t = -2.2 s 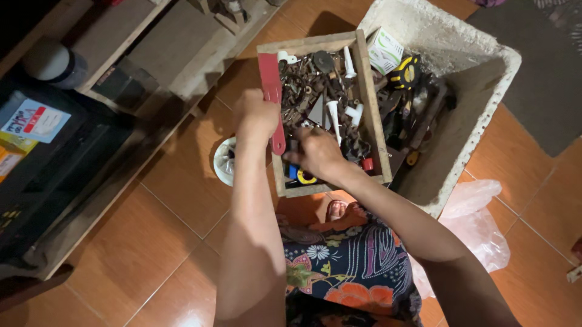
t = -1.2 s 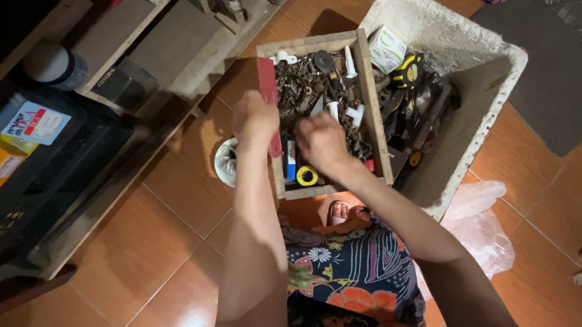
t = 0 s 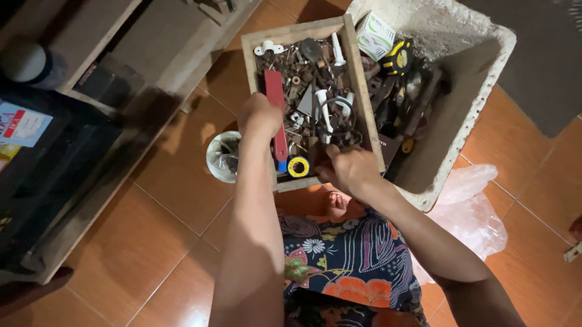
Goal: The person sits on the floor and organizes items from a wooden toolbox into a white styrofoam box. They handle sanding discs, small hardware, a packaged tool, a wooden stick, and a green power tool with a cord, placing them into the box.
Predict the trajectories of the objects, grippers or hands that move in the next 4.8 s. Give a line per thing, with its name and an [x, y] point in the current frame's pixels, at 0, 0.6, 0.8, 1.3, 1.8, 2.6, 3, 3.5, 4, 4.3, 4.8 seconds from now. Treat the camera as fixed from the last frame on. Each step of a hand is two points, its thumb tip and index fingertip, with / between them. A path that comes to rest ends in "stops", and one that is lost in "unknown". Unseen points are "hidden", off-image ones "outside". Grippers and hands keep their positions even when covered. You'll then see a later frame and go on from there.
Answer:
flat red plastic scraper: [276, 114] [284, 113] [284, 113] [286, 125] [287, 126] [285, 124] [285, 124] [288, 124] [290, 123] [294, 118] [283, 122]
small red plastic cap: [335, 149] [338, 125] [323, 120] [299, 118] [297, 112] [295, 111] [292, 110] [291, 111] [297, 112] [289, 109] [295, 109]
long metal file with wooden handle: [314, 136] [314, 136] [314, 136] [314, 136] [314, 136] [319, 111] [318, 111] [350, 127] [417, 117] [499, 75] [427, 103]
thin dark ring: [336, 115] [336, 115] [336, 115] [336, 115] [353, 118] [344, 117] stops
left hand: [273, 107]/[268, 105] [345, 103]/[343, 119] [333, 104]/[329, 112] [307, 107]/[292, 113] [302, 100]/[291, 109] [300, 96]/[291, 104] [297, 93]/[292, 102] [297, 94]/[293, 99] [303, 94]/[291, 110] [294, 93]/[289, 106] [298, 96]/[293, 100]
right hand: [322, 169]/[333, 154] [357, 108]/[352, 115] [365, 119]/[359, 123] [344, 151]/[348, 140] [368, 145]/[370, 145] [318, 154]/[317, 137] [318, 149]/[327, 129] [358, 134]/[346, 129] [384, 139]/[363, 129] [440, 118]/[431, 108] [393, 128]/[394, 125]

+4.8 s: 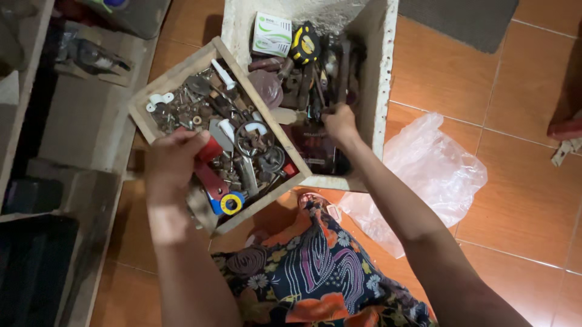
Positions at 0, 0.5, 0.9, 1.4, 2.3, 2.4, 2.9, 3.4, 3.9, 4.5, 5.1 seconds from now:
small red plastic cap: [209, 148] [203, 154] [220, 160] [245, 180] [245, 180] [245, 180] [232, 186] [217, 203] [201, 222] stops
long metal file with wooden handle: [322, 94] [325, 81] hidden hidden hidden hidden hidden hidden hidden hidden hidden
flat grey metal plate: [221, 134] [221, 134] [221, 134] [233, 140] [254, 152] [255, 157] [255, 166] [256, 175] [256, 184] stops
left hand: [205, 136]/[205, 140] [196, 136]/[201, 141] [218, 149]/[212, 153] [218, 158]/[203, 155] [192, 136]/[188, 139] [191, 136]/[186, 138] [190, 136]/[187, 144] [185, 137]/[183, 142] [185, 141]/[184, 150] [177, 144]/[170, 151] [177, 143]/[171, 154]
right hand: [327, 114]/[328, 111] [316, 102]/[325, 102] [285, 94]/[279, 84] [238, 142]/[228, 122] [259, 144]/[259, 136] [265, 154]/[263, 141] [243, 186]/[241, 164] [239, 183]/[236, 170] [240, 107]/[237, 102] [229, 76]/[220, 72] [210, 111]/[205, 107]

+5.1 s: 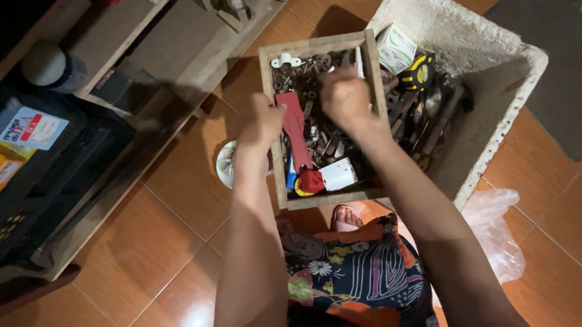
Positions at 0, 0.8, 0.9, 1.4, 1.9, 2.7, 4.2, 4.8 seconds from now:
flat red plastic scraper: [294, 129] [370, 80] [365, 66] [363, 67] [367, 79] [366, 74] [359, 82] [359, 82]
left hand: [285, 105]/[272, 111] [280, 112]/[269, 112] [275, 118]/[269, 115] [267, 126]/[266, 121] [269, 125]/[266, 122] [267, 126]/[267, 123] [308, 123]/[307, 124] [290, 130]/[293, 129]
right hand: [325, 91]/[323, 85] [363, 85]/[365, 79] [369, 82]/[370, 76] [365, 91]/[366, 83] [369, 96]/[382, 82] [366, 94]/[367, 91] [367, 100]/[372, 110] [364, 101]/[372, 111]

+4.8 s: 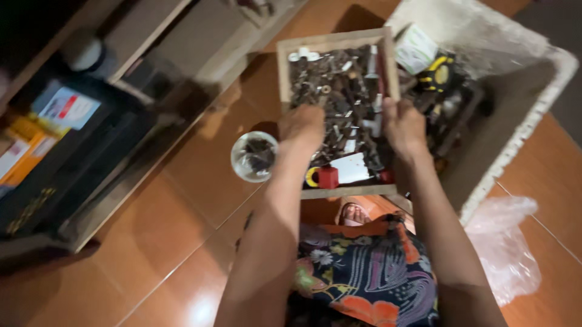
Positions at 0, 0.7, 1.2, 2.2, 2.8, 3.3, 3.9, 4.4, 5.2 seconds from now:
wooden tray of small hardware: [340, 114] [343, 112] [342, 118] [346, 124] [350, 120] [348, 120] [351, 139] stops
tool in yellow blister pack: hidden hidden outside outside outside outside [410, 70] [354, 85] [328, 76]
left hand: [309, 121]/[312, 120] [296, 77]/[287, 84] [234, 52]/[230, 54] outside [169, 1]/outside [156, 1]/outside [347, 118]/[350, 93] [322, 92]/[323, 84] [301, 90]/[297, 81]
right hand: [388, 96]/[394, 107] [389, 94]/[392, 105] [389, 96]/[394, 108] [394, 110]/[399, 118] [396, 104]/[402, 115] [395, 100]/[402, 109] [424, 74]/[404, 54] [389, 125]/[373, 91] [333, 124]/[375, 65]

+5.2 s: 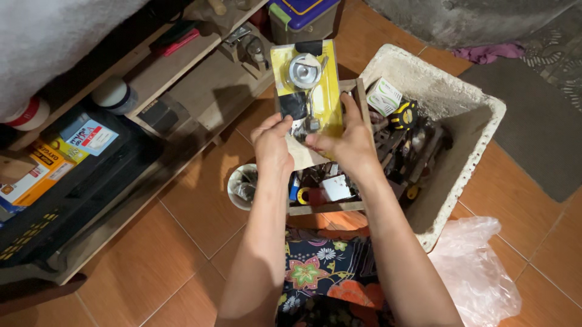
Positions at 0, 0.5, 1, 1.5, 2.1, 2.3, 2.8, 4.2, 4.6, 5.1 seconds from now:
tool in yellow blister pack: [307, 102] [304, 97] [309, 103] [323, 104] [328, 104] [328, 104] [327, 100] [313, 106] [270, 105] [302, 130]
left hand: [289, 118]/[286, 112] [286, 114]/[285, 112] [287, 113]/[288, 110] [289, 112]/[295, 111] [295, 112]/[302, 110] [294, 112]/[302, 111] [291, 111]/[299, 109] [298, 110]/[302, 105] [266, 110]/[269, 110] [294, 129]/[283, 129]
right hand: [313, 137]/[341, 97] [309, 139]/[343, 92] [335, 107]/[335, 105] [354, 105]/[345, 107] [358, 104]/[349, 105] [359, 104]/[350, 106] [358, 113]/[350, 106] [355, 110]/[349, 104] [384, 114]/[378, 103] [361, 118]/[357, 114]

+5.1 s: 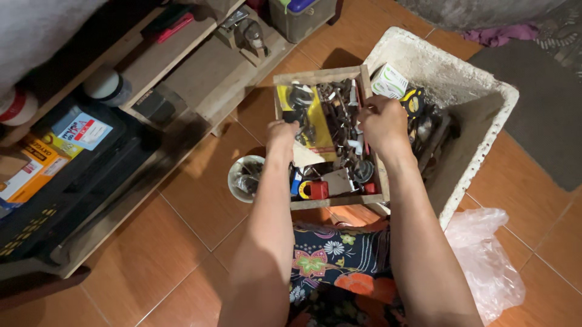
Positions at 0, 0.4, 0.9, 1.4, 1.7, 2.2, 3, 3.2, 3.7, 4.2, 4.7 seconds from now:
tool in yellow blister pack: [306, 123] [308, 123] [315, 105] [390, 89] [416, 142] [407, 145] [403, 146] [407, 146] [408, 137] stops
left hand: [298, 121]/[287, 121] [301, 123]/[293, 124] [298, 107]/[290, 99] [309, 106]/[307, 101] [312, 102]/[314, 102] [317, 106]/[322, 105] [324, 106]/[330, 107] [320, 110]/[324, 110] [315, 90]/[334, 101] [228, 22]/[239, 34] outside
right hand: [367, 111]/[364, 107] [363, 113]/[363, 107] [351, 107]/[364, 92] [418, 109]/[415, 100] [429, 154]/[431, 148] [419, 152]/[421, 149] [415, 155]/[417, 155] [411, 154]/[414, 157] [351, 136]/[355, 112] [339, 124]/[341, 113] [360, 122]/[361, 111]

